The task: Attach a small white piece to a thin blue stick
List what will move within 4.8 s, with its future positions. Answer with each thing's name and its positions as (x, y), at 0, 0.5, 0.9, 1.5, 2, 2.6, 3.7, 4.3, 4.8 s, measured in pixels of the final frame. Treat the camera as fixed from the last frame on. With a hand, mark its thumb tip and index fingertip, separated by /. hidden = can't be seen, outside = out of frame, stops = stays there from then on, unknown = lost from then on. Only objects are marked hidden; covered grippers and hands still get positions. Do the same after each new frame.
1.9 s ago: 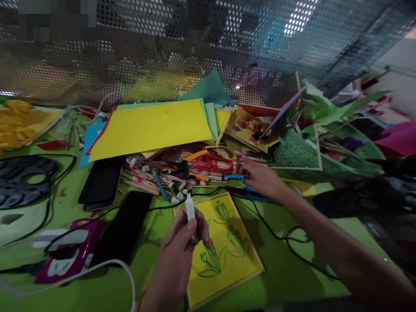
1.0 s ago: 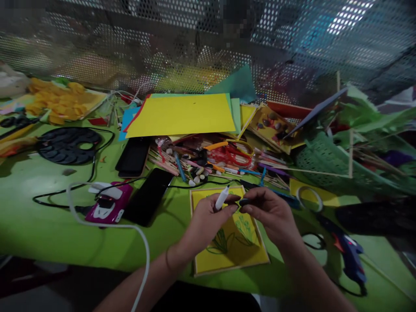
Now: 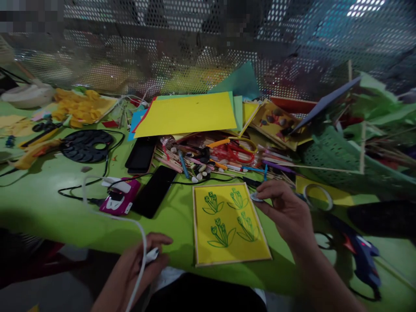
white marker pen: (151, 256) (237, 173) stops
small bluish-white piece: (255, 198) (272, 186) (280, 182) (253, 187) stops
left hand: (168, 250)/(166, 244) (227, 180)/(239, 173) (242, 175)/(252, 168) (261, 191)/(256, 190) (256, 191)/(248, 189) (254, 192)/(249, 190) (251, 191)/(249, 190) (250, 189)/(248, 187) (258, 192)/(253, 188)
right hand: (253, 199)/(258, 199) (272, 189)/(276, 188) (280, 184)/(285, 183) (259, 191)/(257, 191) (254, 191)/(256, 192) (254, 190)/(255, 199) (253, 192)/(251, 200) (250, 191)/(251, 191) (251, 191)/(253, 194)

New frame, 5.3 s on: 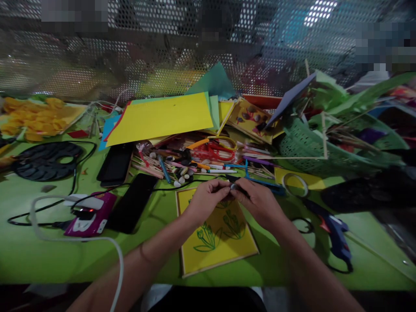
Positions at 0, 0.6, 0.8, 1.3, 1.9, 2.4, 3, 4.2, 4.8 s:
small bluish-white piece: (233, 186) (234, 185) (234, 185) (234, 187) (234, 186) (237, 183) (257, 182) (254, 183) (252, 184)
left hand: (238, 190)/(234, 188) (238, 191)/(235, 189) (237, 191)/(236, 190) (236, 192)/(235, 192) (234, 192)/(236, 194) (240, 188)/(238, 189) (264, 186)/(258, 187) (256, 187)/(254, 186) (255, 188)/(252, 187)
right hand: (232, 189)/(238, 196) (234, 188)/(240, 199) (235, 187)/(240, 198) (238, 188)/(239, 198) (236, 190)/(241, 201) (239, 186)/(246, 196) (259, 185)/(263, 194) (256, 184)/(258, 194) (254, 186)/(258, 195)

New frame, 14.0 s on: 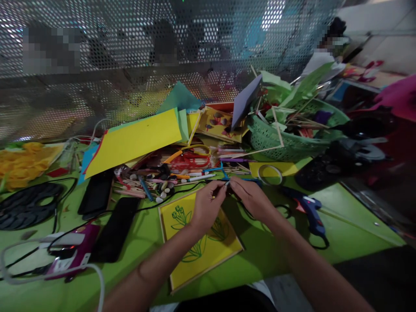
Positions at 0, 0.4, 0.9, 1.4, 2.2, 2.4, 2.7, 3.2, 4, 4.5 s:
right hand: (230, 182)/(233, 193) (230, 182)/(235, 193) (231, 184)/(235, 194) (230, 185)/(234, 194) (230, 186)/(235, 194) (230, 186)/(236, 194) (232, 185)/(237, 194) (230, 185)/(234, 194) (235, 187)/(238, 201) (234, 188)/(238, 198)

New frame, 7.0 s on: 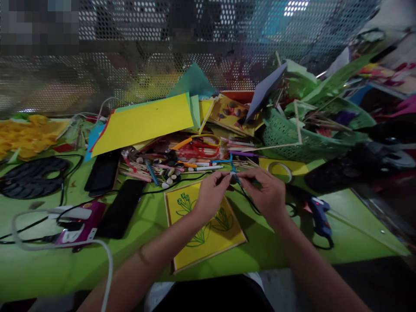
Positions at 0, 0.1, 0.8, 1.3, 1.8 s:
right hand: (242, 177)/(238, 178) (241, 177)/(239, 179) (244, 176)/(245, 177) (250, 175)/(250, 173) (248, 175)/(246, 175)

